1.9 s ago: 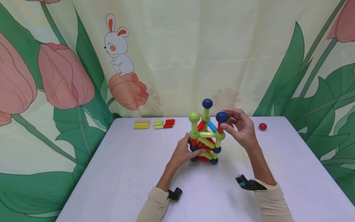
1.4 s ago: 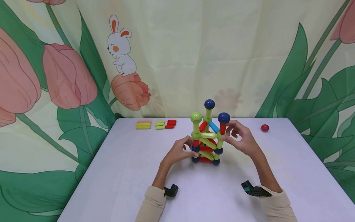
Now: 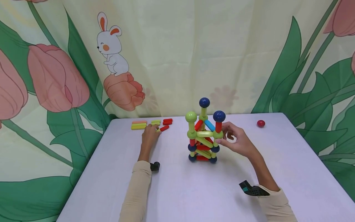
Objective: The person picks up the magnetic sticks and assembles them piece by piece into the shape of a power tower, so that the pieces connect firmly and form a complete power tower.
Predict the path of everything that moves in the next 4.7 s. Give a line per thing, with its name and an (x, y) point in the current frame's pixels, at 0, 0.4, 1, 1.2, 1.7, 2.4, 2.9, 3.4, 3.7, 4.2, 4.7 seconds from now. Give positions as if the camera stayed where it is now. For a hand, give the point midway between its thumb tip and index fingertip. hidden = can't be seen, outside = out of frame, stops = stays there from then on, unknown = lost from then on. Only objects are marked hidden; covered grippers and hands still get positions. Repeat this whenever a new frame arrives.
long yellow magnetic stick: (138, 128) (134, 128) (139, 131) (138, 133) (173, 112) (193, 114) (196, 116) stops
left hand: (161, 132) (154, 129) (138, 131) (137, 134) (175, 112) (193, 117) (196, 117) (195, 118) (196, 118) (190, 116) (152, 122)
right hand: (220, 136) (220, 136) (220, 136) (220, 137) (217, 142) (216, 141) (217, 140) (211, 110) (210, 108) (207, 113) (209, 120)

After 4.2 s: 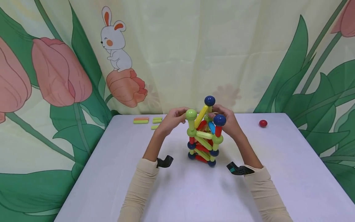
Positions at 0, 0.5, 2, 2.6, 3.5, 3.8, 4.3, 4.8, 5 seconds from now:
dark blue magnetic ball: (220, 120) (220, 120) (208, 124) (195, 119) (191, 116) stops
long yellow magnetic stick: (201, 115) (201, 115) (210, 115) (210, 116) stops
long green magnetic stick: (141, 122) (136, 121) (139, 113) (181, 115) (195, 110) (198, 112) (200, 115) stops
left hand: (193, 114) (154, 119) (140, 116) (185, 116) (195, 117) (196, 119) (197, 120) (179, 116) (163, 118)
right hand: (210, 112) (212, 119) (217, 128) (215, 131) (211, 132) (211, 133) (211, 133) (214, 136) (214, 136)

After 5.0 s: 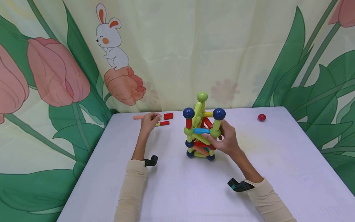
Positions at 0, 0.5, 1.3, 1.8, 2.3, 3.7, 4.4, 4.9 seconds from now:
long pink magnetic stick: (139, 117) (142, 117) (143, 122) (159, 111) (193, 125) (201, 123) stops
left hand: (162, 116) (143, 118) (143, 122) (162, 112) (197, 128) (205, 125) (167, 117) (154, 125)

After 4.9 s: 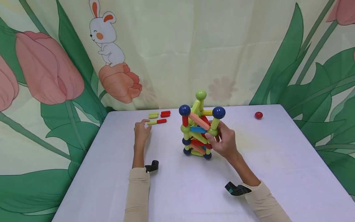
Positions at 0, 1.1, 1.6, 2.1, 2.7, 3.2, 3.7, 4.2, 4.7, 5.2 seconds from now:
short green magnetic stick: (152, 123) hidden (159, 105) (181, 97) (183, 94) (193, 101) stops
left hand: (151, 123) (156, 121) (159, 98) (180, 90) (188, 94) (197, 102) (196, 103) (198, 99) (172, 111) (164, 125)

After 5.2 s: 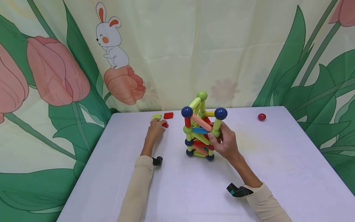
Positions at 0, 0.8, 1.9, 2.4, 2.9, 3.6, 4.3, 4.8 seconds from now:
dark blue magnetic ball: (187, 112) (187, 112) (187, 112) (187, 112) (187, 112) (203, 117) (216, 118) (216, 118)
magnetic stick and ball tower: (202, 132) (202, 132) (202, 132) (202, 132) (202, 132) (212, 130) stops
long pink magnetic stick: (202, 123) (202, 123) (202, 123) (202, 123) (202, 123) (216, 122) (225, 119) hidden
short green magnetic stick: (195, 103) (195, 103) (195, 103) (195, 103) (195, 103) (202, 107) (207, 109) (208, 110)
short red magnetic stick: (165, 125) (172, 110) (201, 111) (202, 114) (203, 114) (216, 112) (224, 109) (223, 108)
short red magnetic stick: (169, 117) (169, 117) (169, 117) (169, 117) (169, 117) (169, 117) (174, 115) (192, 86)
left hand: (167, 127) (176, 110) (203, 111) (207, 115) (185, 101) (171, 118) (177, 112) (194, 86)
right hand: (212, 129) (212, 129) (212, 131) (213, 131) (214, 130) (227, 124) (230, 118) (229, 117)

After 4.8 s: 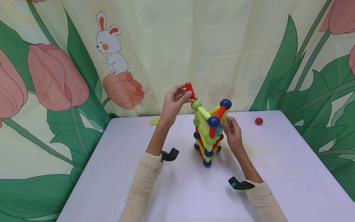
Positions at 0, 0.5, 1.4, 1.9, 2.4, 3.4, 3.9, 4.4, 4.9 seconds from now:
short red magnetic stick: (190, 91) (203, 94) (214, 104) (212, 104) stops
short green magnetic stick: (154, 123) (154, 123) (154, 123) (154, 123) (157, 122) (176, 105) (195, 93) stops
left hand: (192, 90) (205, 95) (215, 103) (191, 94) (159, 119) (179, 105) (198, 92) (192, 90) (161, 110)

